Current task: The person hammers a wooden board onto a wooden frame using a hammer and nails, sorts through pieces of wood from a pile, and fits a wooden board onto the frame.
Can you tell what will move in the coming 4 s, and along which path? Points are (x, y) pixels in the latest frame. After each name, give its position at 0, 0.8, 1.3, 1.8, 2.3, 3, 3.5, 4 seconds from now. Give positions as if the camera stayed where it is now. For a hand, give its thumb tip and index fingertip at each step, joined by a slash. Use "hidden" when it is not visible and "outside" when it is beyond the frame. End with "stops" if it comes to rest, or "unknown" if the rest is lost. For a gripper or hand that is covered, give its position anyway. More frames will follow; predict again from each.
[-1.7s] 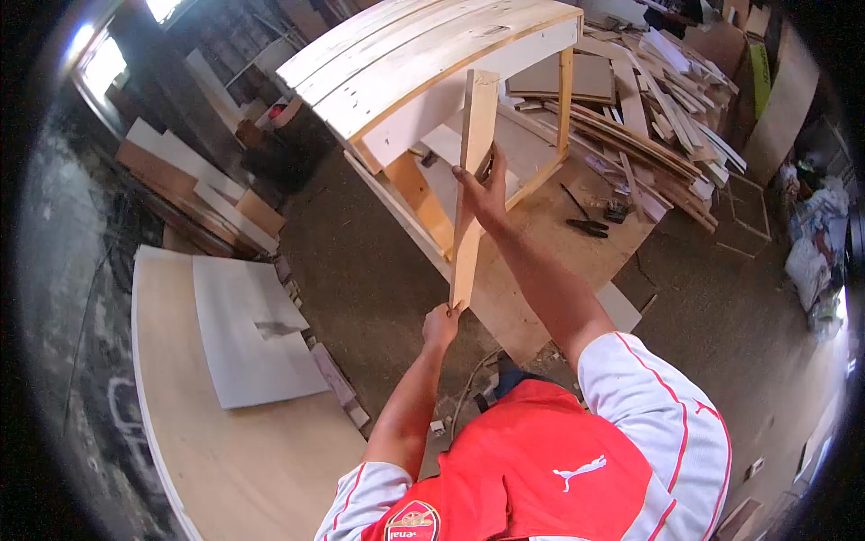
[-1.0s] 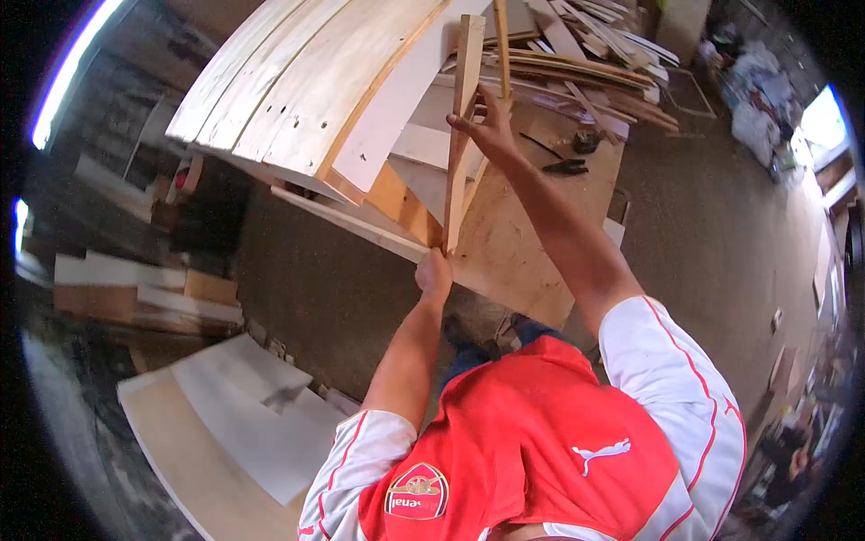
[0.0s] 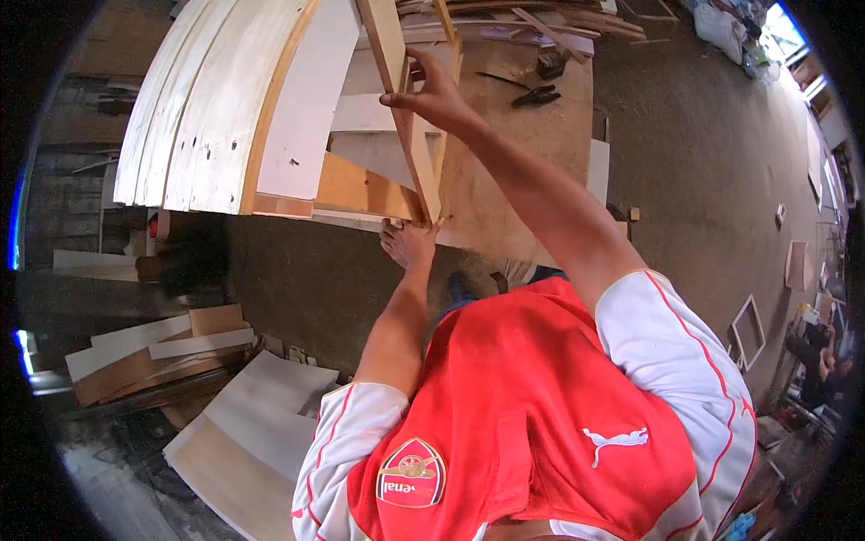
right hand: (381, 102)/(405, 50) (381, 111)/(399, 51) (380, 118)/(399, 54) (381, 116)/(401, 56) (381, 113)/(398, 51) (386, 113)/(403, 58) (383, 119)/(402, 62) (383, 121)/(397, 61)

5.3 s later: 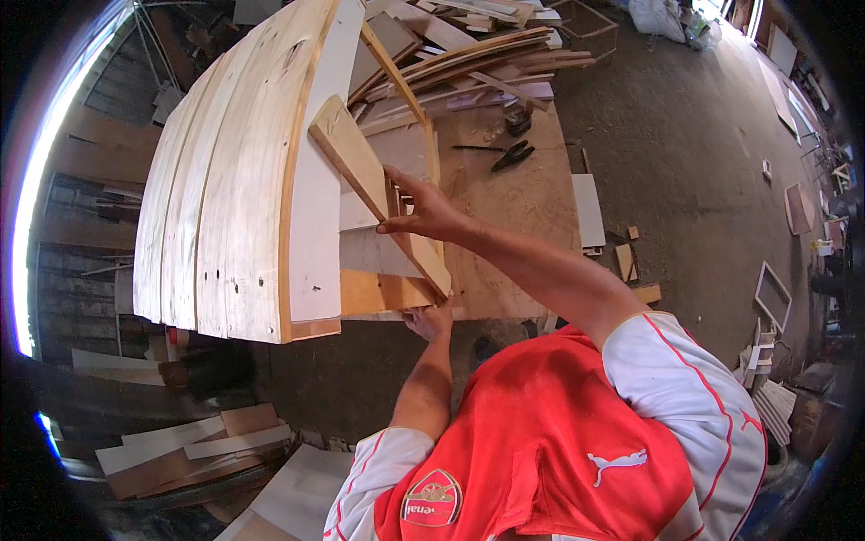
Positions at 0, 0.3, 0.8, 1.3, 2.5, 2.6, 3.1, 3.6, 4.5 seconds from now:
light wooden board: (384, 200) (382, 203) (381, 202) (382, 201) (446, 290) (442, 303) (397, 381) (311, 367) (340, 290)
left hand: (450, 298)/(414, 291) (451, 297)/(417, 292) (451, 297)/(415, 290) (452, 296)/(412, 286) (448, 333)/(457, 317) (437, 341)/(451, 332) (379, 398)/(404, 400) (311, 395)/(331, 390) (316, 278)/(306, 249)
right hand: (381, 230)/(385, 169) (380, 234)/(380, 171) (381, 238)/(379, 170) (382, 234)/(382, 169) (424, 286)/(479, 225) (425, 294)/(481, 235) (404, 363)/(425, 327) (401, 391)/(414, 371) (371, 334)/(383, 320)

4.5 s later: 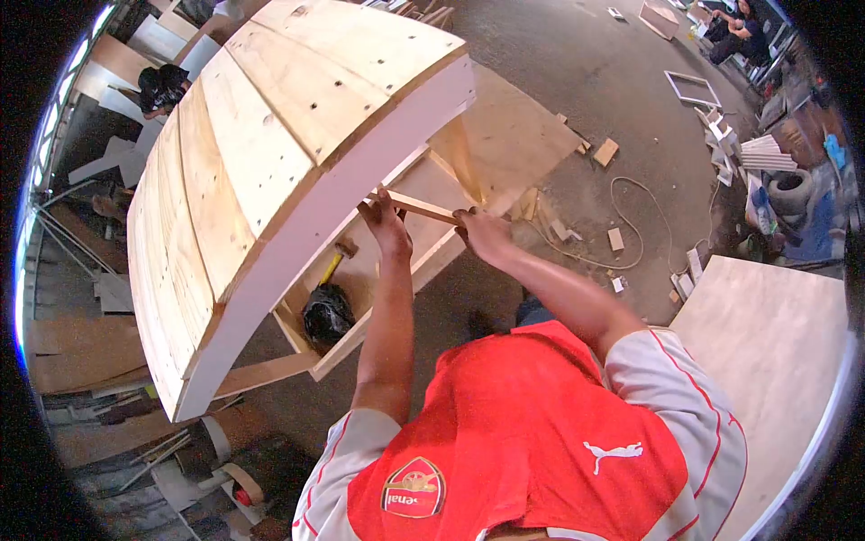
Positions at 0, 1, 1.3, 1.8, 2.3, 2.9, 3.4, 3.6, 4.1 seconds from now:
light wooden board: (406, 204) (413, 153) (418, 154) (409, 141) (411, 132) (415, 147) (416, 144) (419, 156) (422, 134)
left hand: (383, 188)/(349, 195) (373, 108)/(355, 107) (380, 104)/(361, 102) (380, 97)/(352, 88) (395, 87)/(368, 68) (404, 110)/(388, 94) (406, 103)/(383, 88) (417, 130)/(392, 113) (411, 87)/(391, 71)
right hand: (457, 231)/(458, 213) (456, 205)/(466, 195) (462, 210)/(483, 201) (462, 200)/(479, 191) stops

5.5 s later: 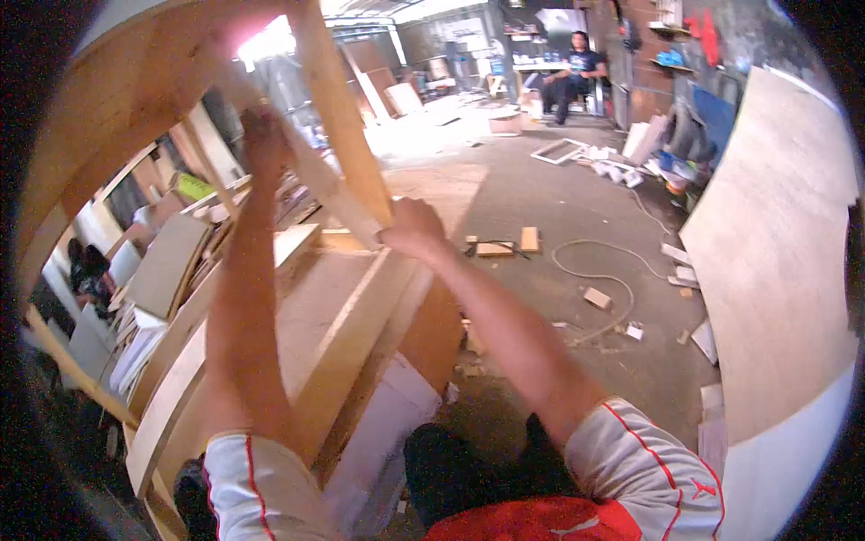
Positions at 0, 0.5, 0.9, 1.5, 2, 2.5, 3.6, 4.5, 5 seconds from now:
light wooden board: (300, 157) (292, 146) (300, 155) (298, 156) (295, 156) (290, 153) (202, 301) (272, 350) (527, 133)
left hand: (279, 128)/(261, 110) (280, 119)/(262, 108) (276, 115)/(260, 114) (301, 161)/(325, 165) (312, 173)/(337, 181) (307, 145)/(292, 161) (237, 304)/(246, 301) (596, 350)/(562, 331) (462, 103)/(485, 134)
right hand: (384, 239)/(392, 217) (383, 239)/(391, 217) (384, 240)/(393, 219) (381, 239)/(391, 220) (383, 239)/(392, 219) (384, 236)/(397, 219) (404, 262)/(400, 229) (750, 382)/(684, 233) (697, 197)/(662, 142)

